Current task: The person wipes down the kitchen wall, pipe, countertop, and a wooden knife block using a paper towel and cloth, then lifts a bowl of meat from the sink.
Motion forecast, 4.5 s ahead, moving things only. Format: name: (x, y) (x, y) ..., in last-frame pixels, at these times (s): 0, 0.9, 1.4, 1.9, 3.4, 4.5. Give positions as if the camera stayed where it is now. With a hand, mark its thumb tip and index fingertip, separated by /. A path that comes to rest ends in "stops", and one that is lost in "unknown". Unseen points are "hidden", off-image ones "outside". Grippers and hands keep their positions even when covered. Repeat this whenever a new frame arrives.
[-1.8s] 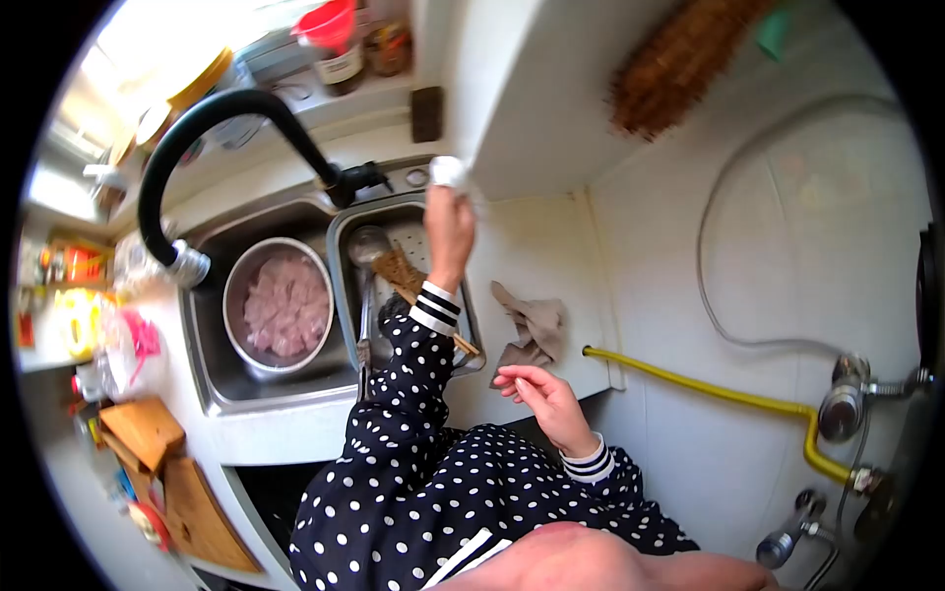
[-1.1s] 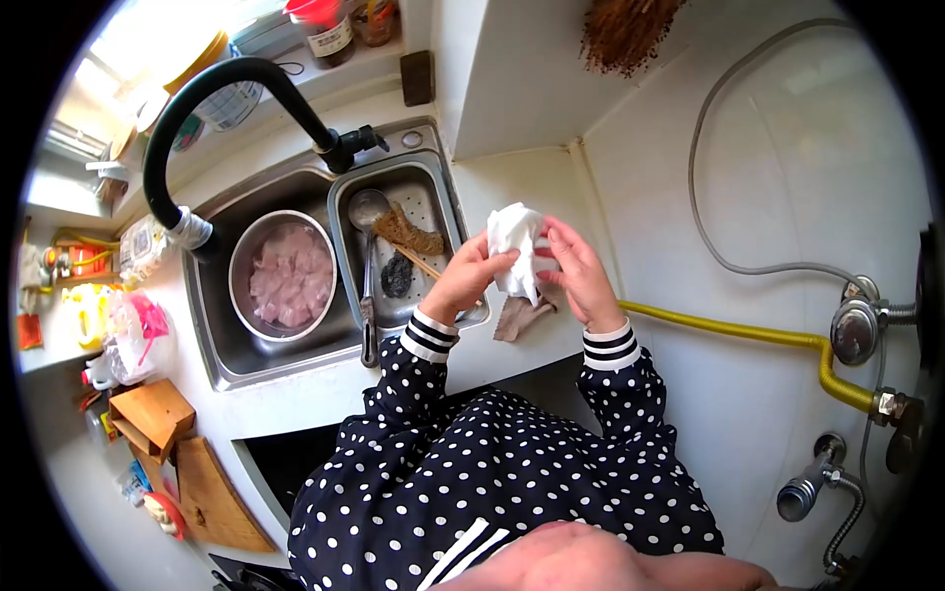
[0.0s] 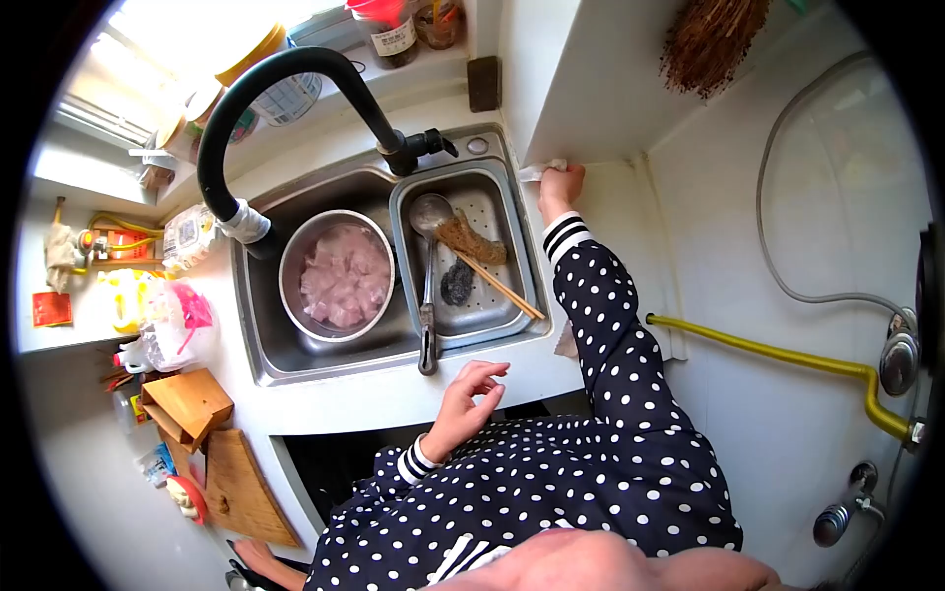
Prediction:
white paper towel: (540, 170) (533, 114) (543, 164) (521, 173) hidden hidden
left hand: (501, 390)/(508, 367) (520, 386)/(528, 365) (497, 382)/(502, 361) (508, 378)/(514, 359) (535, 379)/(546, 362) (509, 375)/(521, 356)
right hand: (550, 167)/(561, 164) (557, 116)/(564, 110) (552, 161)/(558, 160) (529, 171)/(528, 173) (675, 151)/(673, 143) (691, 155)/(693, 148)

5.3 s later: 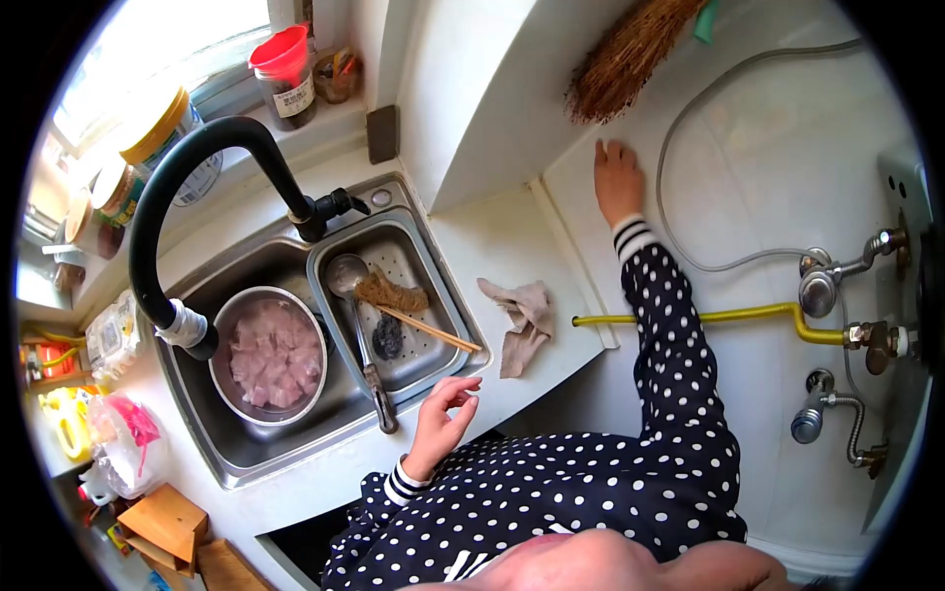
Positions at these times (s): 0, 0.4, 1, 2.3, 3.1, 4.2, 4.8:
white paper towel: hidden hidden hidden (623, 191) (614, 193) (612, 201) (630, 223)
left hand: (477, 401)/(480, 382) (469, 404)/(473, 384) (488, 404)/(492, 383) (627, 208)/(620, 191) (617, 213)/(614, 210) (618, 206)/(611, 202) (631, 218)/(625, 215)
right hand: (605, 163)/(605, 150) (600, 155)/(603, 151) (591, 184)/(597, 187) (674, 384)/(672, 378) (651, 406)/(648, 400) (642, 410)/(641, 404) unknown

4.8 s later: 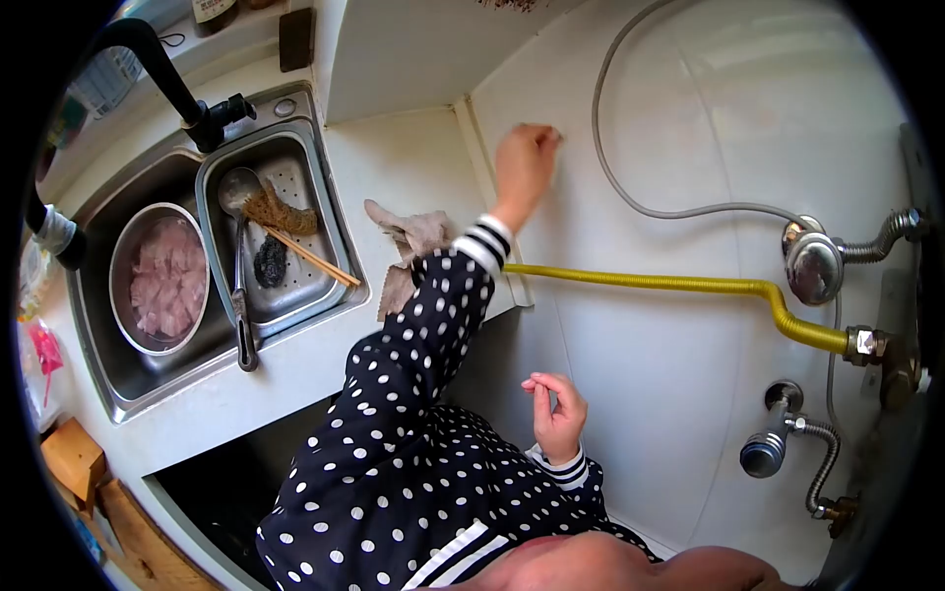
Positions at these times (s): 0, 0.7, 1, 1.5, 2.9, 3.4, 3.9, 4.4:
white paper towel: (557, 151) (627, 230) (624, 227) (599, 182) (565, 205) (556, 166) (581, 183) (552, 133)
left hand: (559, 144)/(552, 140) (614, 227)/(618, 219) (624, 204)/(621, 198) (608, 190)/(599, 182) (556, 185)/(547, 184) (559, 168)/(552, 165) (572, 180)/(568, 176) (558, 146)/(553, 150)

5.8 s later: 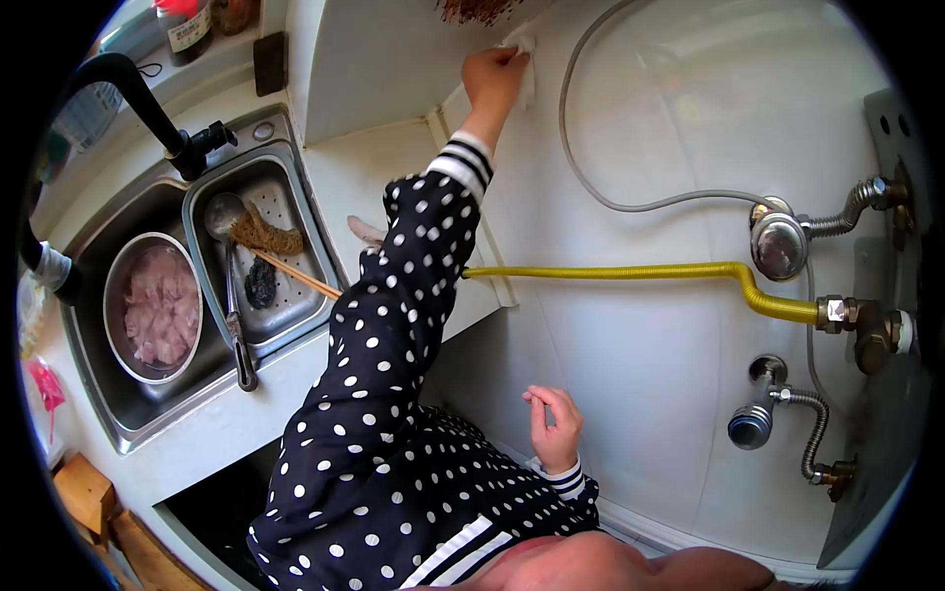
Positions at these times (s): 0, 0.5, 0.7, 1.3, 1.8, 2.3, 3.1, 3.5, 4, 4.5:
white paper towel: (524, 62) (641, 131) (618, 59) (650, 7) (735, 129) (515, 148) (626, 156) (687, 197) (649, 218) (689, 205)
left hand: (525, 54)/(514, 52) (622, 128)/(624, 119) (626, 80)/(621, 68) (650, 37)/(655, 31) (701, 123)/(718, 121) (515, 131)/(502, 118) (609, 171)/(616, 154) (659, 205)/(681, 200) (639, 217)/(659, 208) (659, 213)/(691, 211)
right hand: (538, 396)/(535, 388) (545, 394)/(543, 386) (545, 394)/(543, 386) (561, 394)/(559, 387) (562, 402)/(562, 396) (549, 415)/(548, 409) (549, 414)/(547, 407) (548, 409)/(546, 402) (545, 406)/(543, 399) (543, 403)/(541, 396)

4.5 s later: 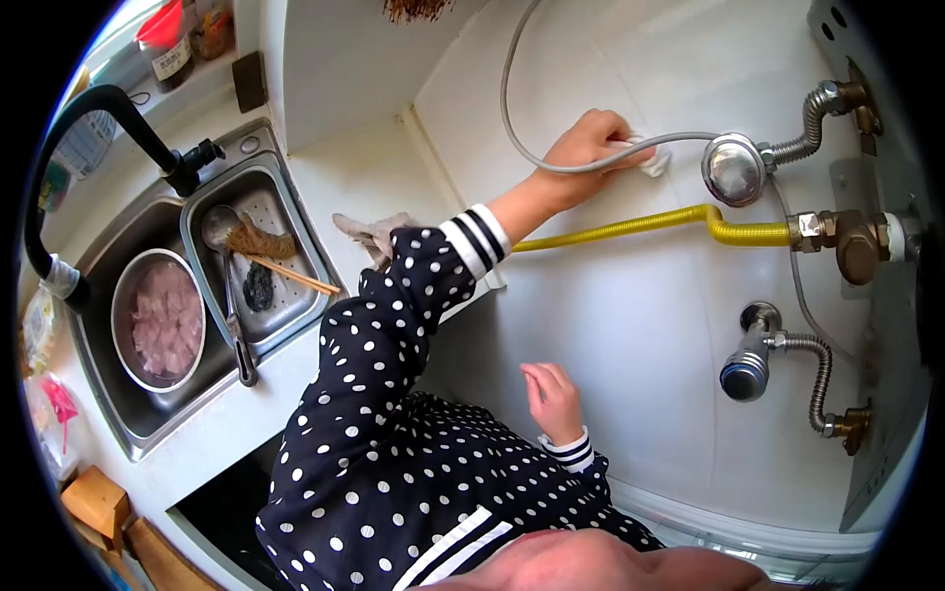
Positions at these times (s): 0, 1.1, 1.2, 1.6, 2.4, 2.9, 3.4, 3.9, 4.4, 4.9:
white paper towel: (648, 157) (395, 286) (390, 299) (342, 363) (376, 331) (574, 347) (615, 268) (600, 289) (589, 279) (519, 279)
left hand: (620, 169)/(649, 162) (345, 264)/(358, 256) (334, 269)/(348, 261) (340, 324)/(356, 325) (340, 294)/(329, 284) (422, 436)/(438, 400) (392, 438)/(400, 410) (376, 424)/(384, 398) (363, 420)/(371, 392) (358, 414)/(362, 389)
right hand: (531, 375)/(527, 367) (449, 289)/(445, 284) (445, 300)/(441, 297) (375, 383)/(381, 334) (445, 306)/(441, 316) (598, 350)/(597, 334) (608, 293)/(619, 264) (597, 305)/(609, 279) (584, 305)/(593, 278) (531, 294)/(521, 264)

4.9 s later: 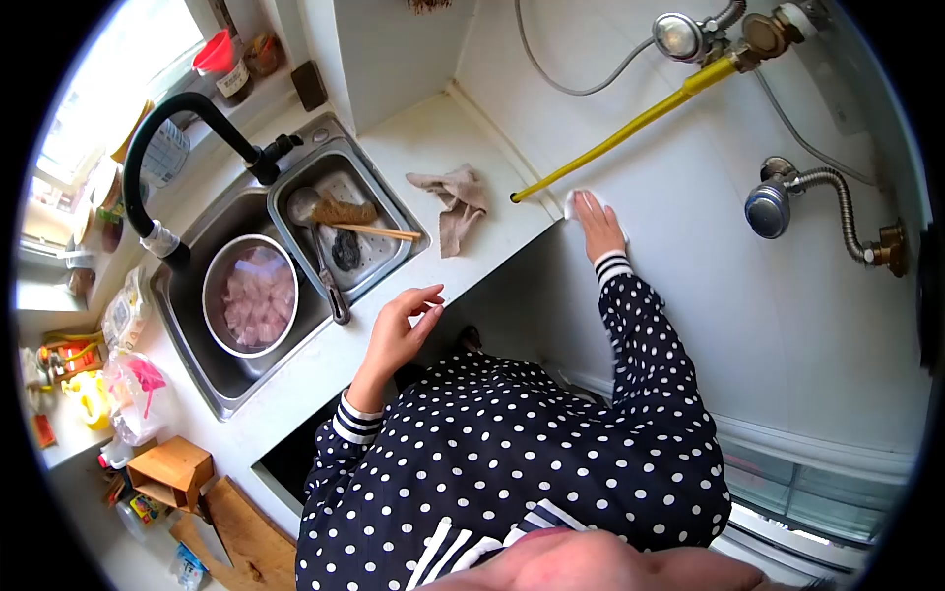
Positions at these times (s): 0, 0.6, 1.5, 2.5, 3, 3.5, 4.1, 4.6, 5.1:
white paper towel: (576, 205) (570, 202) (575, 216) (560, 215) (542, 209) (555, 248) (487, 148) (475, 158) (487, 148)
beige cloth: (456, 201) (456, 201) (456, 201) (456, 201) (456, 201) (456, 201) (441, 165) (432, 170) (428, 169)
left hand: (440, 311)/(443, 288) (433, 297)/(437, 276) (443, 295)/(447, 276) (452, 308)/(454, 292) (483, 287)/(485, 273) (498, 253)/(493, 234) (453, 199)/(452, 192) (447, 211)/(444, 207) (444, 210)/(442, 207)
right hand: (590, 218)/(575, 191) (583, 217)/(576, 193) (589, 232)/(577, 208) (573, 226)/(561, 203) (559, 220)/(548, 203) (560, 246)/(549, 231) (482, 157)/(481, 144) (478, 143)/(477, 134) (485, 145)/(488, 145)

